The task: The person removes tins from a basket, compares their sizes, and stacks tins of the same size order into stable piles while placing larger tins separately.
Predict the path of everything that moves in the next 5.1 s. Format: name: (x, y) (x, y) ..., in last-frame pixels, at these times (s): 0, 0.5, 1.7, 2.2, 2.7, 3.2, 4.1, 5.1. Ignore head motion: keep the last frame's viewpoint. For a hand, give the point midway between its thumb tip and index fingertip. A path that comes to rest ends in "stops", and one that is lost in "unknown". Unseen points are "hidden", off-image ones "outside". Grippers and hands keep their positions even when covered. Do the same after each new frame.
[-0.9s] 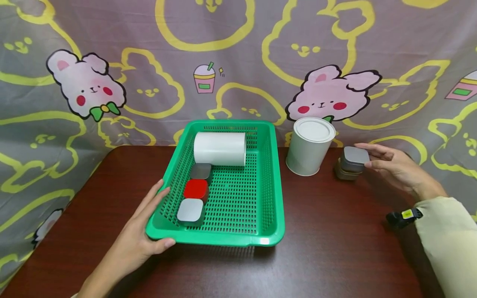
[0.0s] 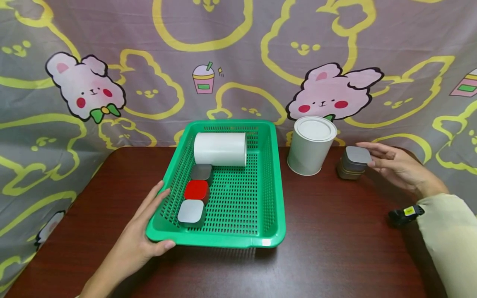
right hand: (364, 152) (365, 153) (378, 143) (375, 137) (347, 137) (295, 139) (226, 136) (199, 160)

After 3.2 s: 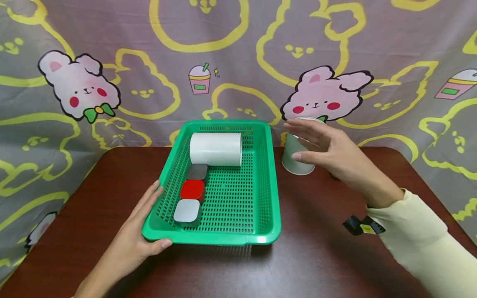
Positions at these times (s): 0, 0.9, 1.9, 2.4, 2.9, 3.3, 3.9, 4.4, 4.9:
right hand: (290, 138) (223, 136) (195, 160) (197, 166) (197, 166) (197, 167) (197, 172) stops

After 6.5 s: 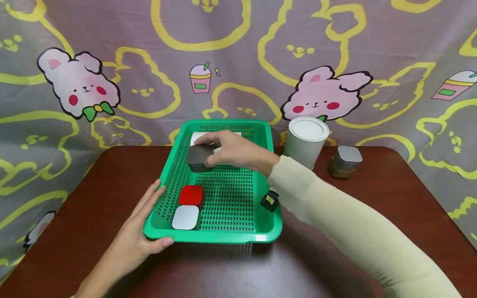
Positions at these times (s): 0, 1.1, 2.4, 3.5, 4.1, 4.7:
dark gray square tin: (200, 158) (283, 147) (359, 145) (355, 147) stops
right hand: (201, 154) (281, 142) (359, 142) (356, 144) (360, 142) (361, 139)

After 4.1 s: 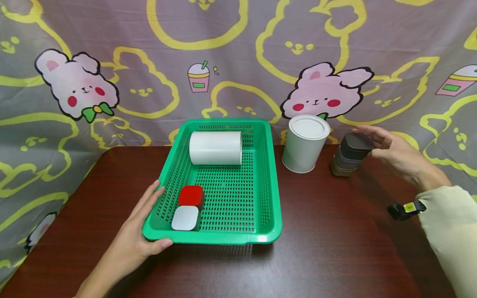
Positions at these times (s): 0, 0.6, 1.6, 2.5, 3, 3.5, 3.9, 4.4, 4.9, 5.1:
right hand: (362, 140) (362, 137) (322, 132) (243, 136) (209, 141) (185, 155) (181, 166) (185, 187) (184, 193) (185, 193)

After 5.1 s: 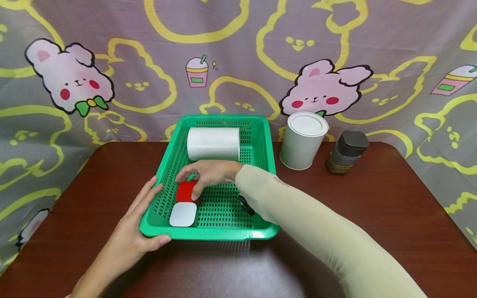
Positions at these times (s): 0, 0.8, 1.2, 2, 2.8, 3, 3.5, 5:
red square tin: (186, 192) (188, 192) (187, 191) (193, 169) (225, 146) (238, 142) (291, 134) (363, 128)
right hand: (182, 190) (186, 195) (185, 193) (190, 168) (221, 140) (235, 136) (289, 126) (361, 121)

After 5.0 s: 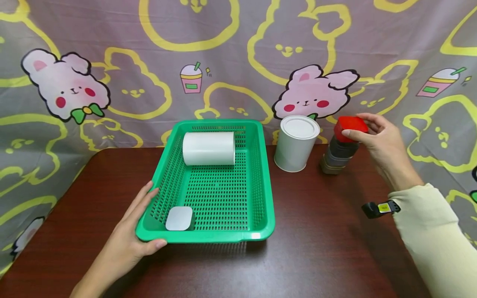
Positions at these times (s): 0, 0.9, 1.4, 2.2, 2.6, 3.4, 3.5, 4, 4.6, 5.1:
right hand: (350, 122) (349, 125) (351, 126) (355, 124) (344, 121) (265, 137) (253, 139) (220, 147) (180, 158) (174, 176)

